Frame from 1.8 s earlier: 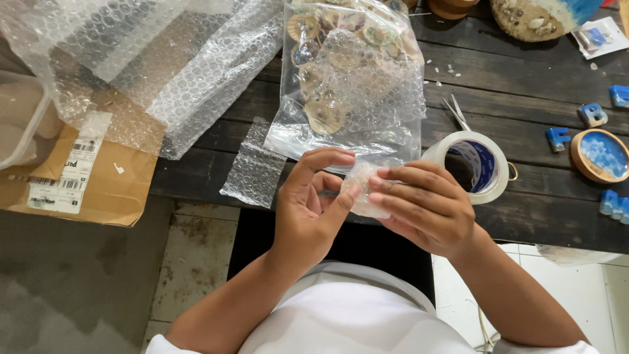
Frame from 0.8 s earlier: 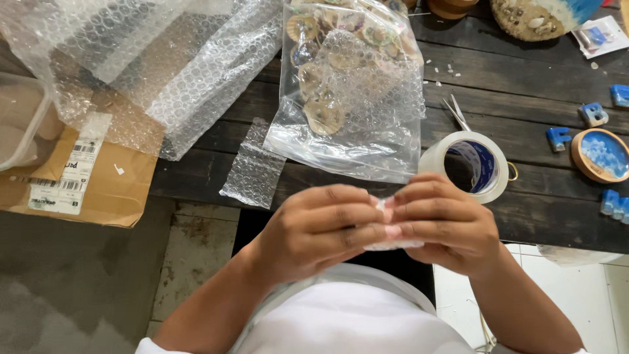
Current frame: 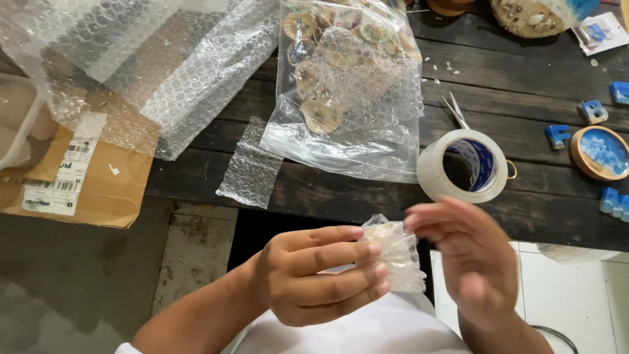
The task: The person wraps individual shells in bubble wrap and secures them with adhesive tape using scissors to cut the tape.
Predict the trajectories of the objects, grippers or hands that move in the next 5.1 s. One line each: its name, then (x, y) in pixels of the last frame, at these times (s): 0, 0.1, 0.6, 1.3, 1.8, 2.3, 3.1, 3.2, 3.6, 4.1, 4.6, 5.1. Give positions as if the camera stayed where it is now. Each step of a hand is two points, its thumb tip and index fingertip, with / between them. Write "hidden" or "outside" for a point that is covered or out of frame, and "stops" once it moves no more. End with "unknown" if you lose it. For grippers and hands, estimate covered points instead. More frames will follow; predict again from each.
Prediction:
bubble-wrapped shell: (393, 256) (395, 253) (391, 235) (383, 233) (377, 231) (381, 222) (381, 193) (380, 195) (383, 195) (384, 199) (366, 178) (369, 167)
roll of clear tape: (463, 167) (463, 167) (463, 167) (463, 167) (463, 167) (463, 167) (463, 167) (463, 167) (463, 167) (463, 167) (463, 167) (473, 179)
left hand: (379, 287)/(383, 287) (383, 282)/(387, 282) (382, 262)/(381, 194) (375, 229)/(383, 221) (373, 223)/(378, 213) (377, 210)/(380, 200) (379, 213)/(372, 163) (378, 216)/(373, 170) (379, 216)/(374, 163) (382, 217)/(373, 164) (362, 192)/(358, 159) (365, 181)/(355, 161)
right hand: (472, 287)/(445, 202) (424, 281)/(395, 216) (396, 259)/(404, 217) (406, 232)/(399, 232) (390, 205)/(384, 194) (399, 193)/(393, 184) (399, 207)/(394, 169) (399, 205)/(391, 169) (409, 193)/(397, 168) (409, 201)/(403, 170) (449, 180)/(466, 155) (482, 235)/(484, 205)

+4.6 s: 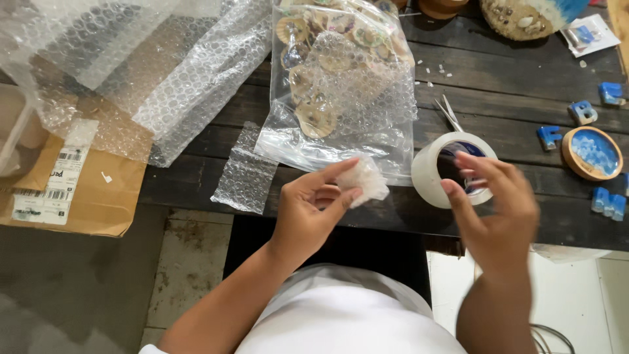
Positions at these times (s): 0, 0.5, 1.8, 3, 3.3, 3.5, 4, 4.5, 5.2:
bubble-wrapped shell: (363, 182) (365, 171) (360, 203) (355, 210) (363, 210) (372, 224) (366, 167) (379, 164) (370, 158)
roll of clear tape: (455, 170) (467, 183) (418, 198) (434, 199) (439, 194) (443, 205) (447, 223) (448, 188) (439, 187)
left hand: (359, 195)/(354, 163) (362, 184)/(352, 164) (369, 207)/(356, 189) (386, 196)/(385, 199) (390, 199)/(394, 204) (411, 214)/(407, 221) (355, 165)/(363, 133) (374, 171)/(383, 136) (353, 151)/(347, 137)
right hand: (445, 183)/(461, 157) (478, 237)/(480, 207) (426, 250)/(433, 226) (431, 233)/(435, 204) (429, 223)/(437, 170) (424, 214)/(409, 176) (429, 190)/(415, 206) (373, 157)/(406, 163) (366, 150)/(397, 160)

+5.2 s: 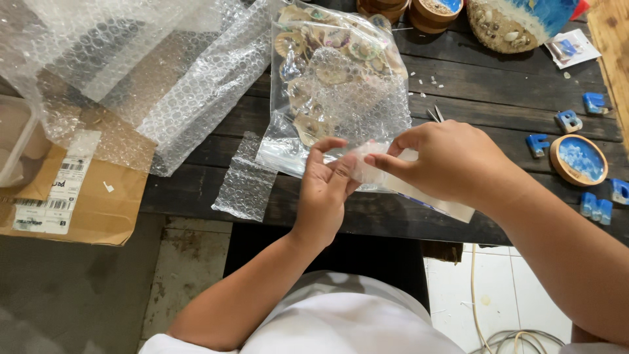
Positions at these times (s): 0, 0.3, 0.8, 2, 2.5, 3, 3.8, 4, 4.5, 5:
bubble-wrapped shell: (366, 165) (364, 154) (365, 155) (363, 160) (350, 163) (360, 168) (372, 165) (380, 165) (379, 167) (396, 169)
roll of clear tape: (432, 192) (420, 188) (419, 193) (418, 183) (405, 183) (422, 180) stops
gold-handled scissors: (437, 116) (437, 116) (437, 116) (437, 116) (437, 116) (437, 116) (437, 116) (471, 147) (480, 165) (485, 195)
left hand: (350, 159)/(344, 145) (343, 151)/(331, 156) (335, 148)/(356, 145) (351, 158)/(350, 165) (362, 163)/(360, 159) (368, 167)/(370, 163) (391, 169)/(383, 161) (398, 167)/(391, 162) (385, 159)/(383, 166) (399, 168)/(400, 169)
right hand: (363, 158)/(392, 167) (366, 155)/(402, 141) (371, 152)/(392, 151) (395, 212)/(394, 156) (392, 222)/(397, 157) (410, 221)/(412, 162) (466, 152)/(469, 145) (464, 191)/(471, 186) (475, 189)/(479, 186) (477, 239)/(484, 223)

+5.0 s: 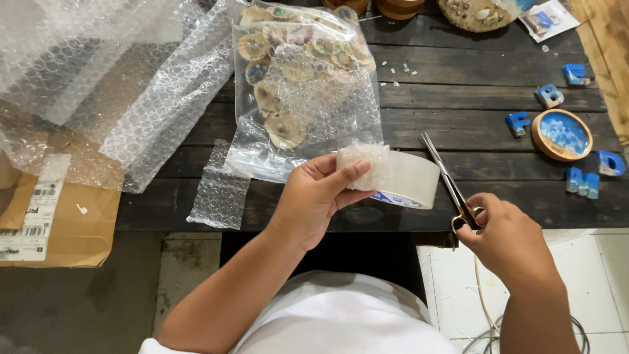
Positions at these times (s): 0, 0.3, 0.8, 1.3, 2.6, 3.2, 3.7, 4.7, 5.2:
bubble-wrapped shell: (363, 167) (362, 168) (359, 169) (347, 165) (337, 157) (330, 164) (326, 166) (309, 170) (323, 175)
gold-handled scissors: (451, 187) (452, 201) (474, 250) (420, 259) (413, 246) (387, 217) (376, 217) (389, 240) (443, 174)
left hand: (364, 167)/(368, 167) (362, 171)/(366, 166) (358, 171)/(352, 136) (343, 161)/(345, 142) (328, 151)/(330, 140) (317, 162)/(321, 149) (313, 164)/(316, 154) (295, 169)/(299, 155) (319, 184)/(313, 153)
right hand: (461, 228)/(468, 211) (470, 234)/(475, 220) (480, 304)/(461, 287) (460, 307)/(409, 305) (459, 286)/(412, 293) (429, 250)/(391, 263) (408, 258)/(388, 265) (405, 275)/(384, 267) (429, 196)/(460, 196)

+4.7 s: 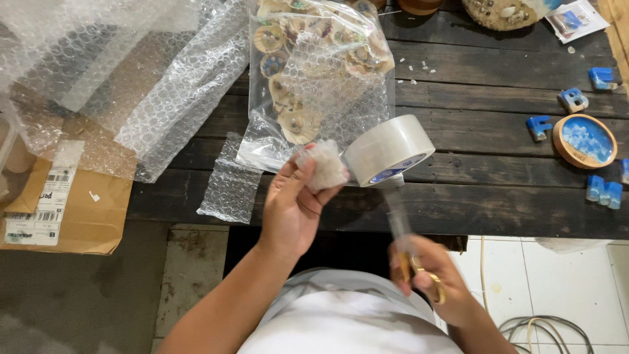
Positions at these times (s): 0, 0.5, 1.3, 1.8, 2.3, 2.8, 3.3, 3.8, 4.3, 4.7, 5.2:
bubble-wrapped shell: (322, 165) (337, 171) (361, 192) (381, 200) (370, 190) (379, 184) (385, 188) (376, 195) (382, 196) stops
gold-handled scissors: (404, 241) (459, 175) (452, 159) stops
left hand: (309, 164)/(313, 150) (334, 180)/(328, 149) (353, 202)/(333, 177) (341, 204)/(337, 152) (357, 188)/(357, 174) (371, 202)/(364, 182) (377, 209)/(369, 188) (368, 198)/(364, 192) (371, 202)/(374, 195) (372, 208)/(373, 196) (372, 210)/(368, 203)
right hand: (418, 277)/(394, 268) (442, 197)/(475, 198) (391, 220)/(416, 182) (397, 220)/(394, 218) (390, 199)/(392, 177) (390, 192)/(396, 173) (398, 196)/(400, 177) (396, 203)/(392, 184) (408, 202)/(401, 181) (398, 215)/(403, 186) (394, 209)/(397, 191)

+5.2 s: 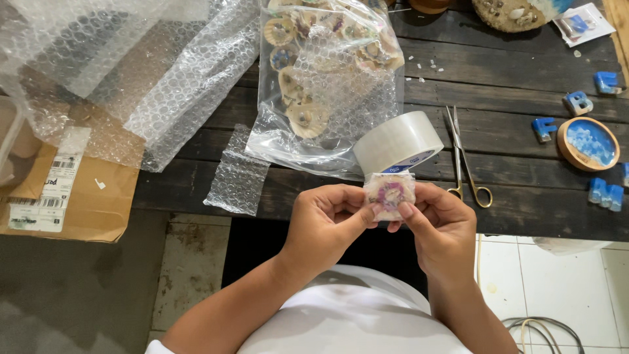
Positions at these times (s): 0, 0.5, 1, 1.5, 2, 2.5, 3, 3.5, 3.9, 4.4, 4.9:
bubble-wrapped shell: (389, 196) (399, 196) (439, 164) (468, 143) (490, 92) (473, 96) stops
roll of clear tape: (398, 144) (398, 144) (398, 144) (398, 144) (398, 144) (398, 144) (454, 135) (437, 137) stops
cream scallop shell: (308, 118) (308, 118) (308, 118) (308, 118) (308, 118) (308, 118) (308, 118) (308, 118) (308, 118) (313, 135) (381, 188)
small bubble wrap strip: (237, 173) (237, 173) (237, 173) (237, 173) (237, 173) (237, 173) (237, 173) (237, 173) (237, 173) (237, 173) (276, 202)
left hand: (381, 206)/(376, 199) (373, 198)/(372, 191) (362, 198)/(363, 157) (341, 192)/(355, 167) (303, 194)/(316, 175) (294, 175)/(296, 177) (289, 161)/(302, 142) (274, 148)/(297, 136) (274, 115)/(297, 97) (277, 137)/(296, 122) (283, 144)/(267, 113)
right hand: (402, 207)/(404, 188) (416, 209)/(420, 189) (441, 179)/(455, 178) (473, 151)/(486, 151) (504, 92)/(505, 84) (451, 149)/(462, 128) (477, 123)/(482, 102) (457, 130)/(474, 115) (334, 155)/(312, 130) (325, 151)/(325, 141) (399, 193)/(393, 190)

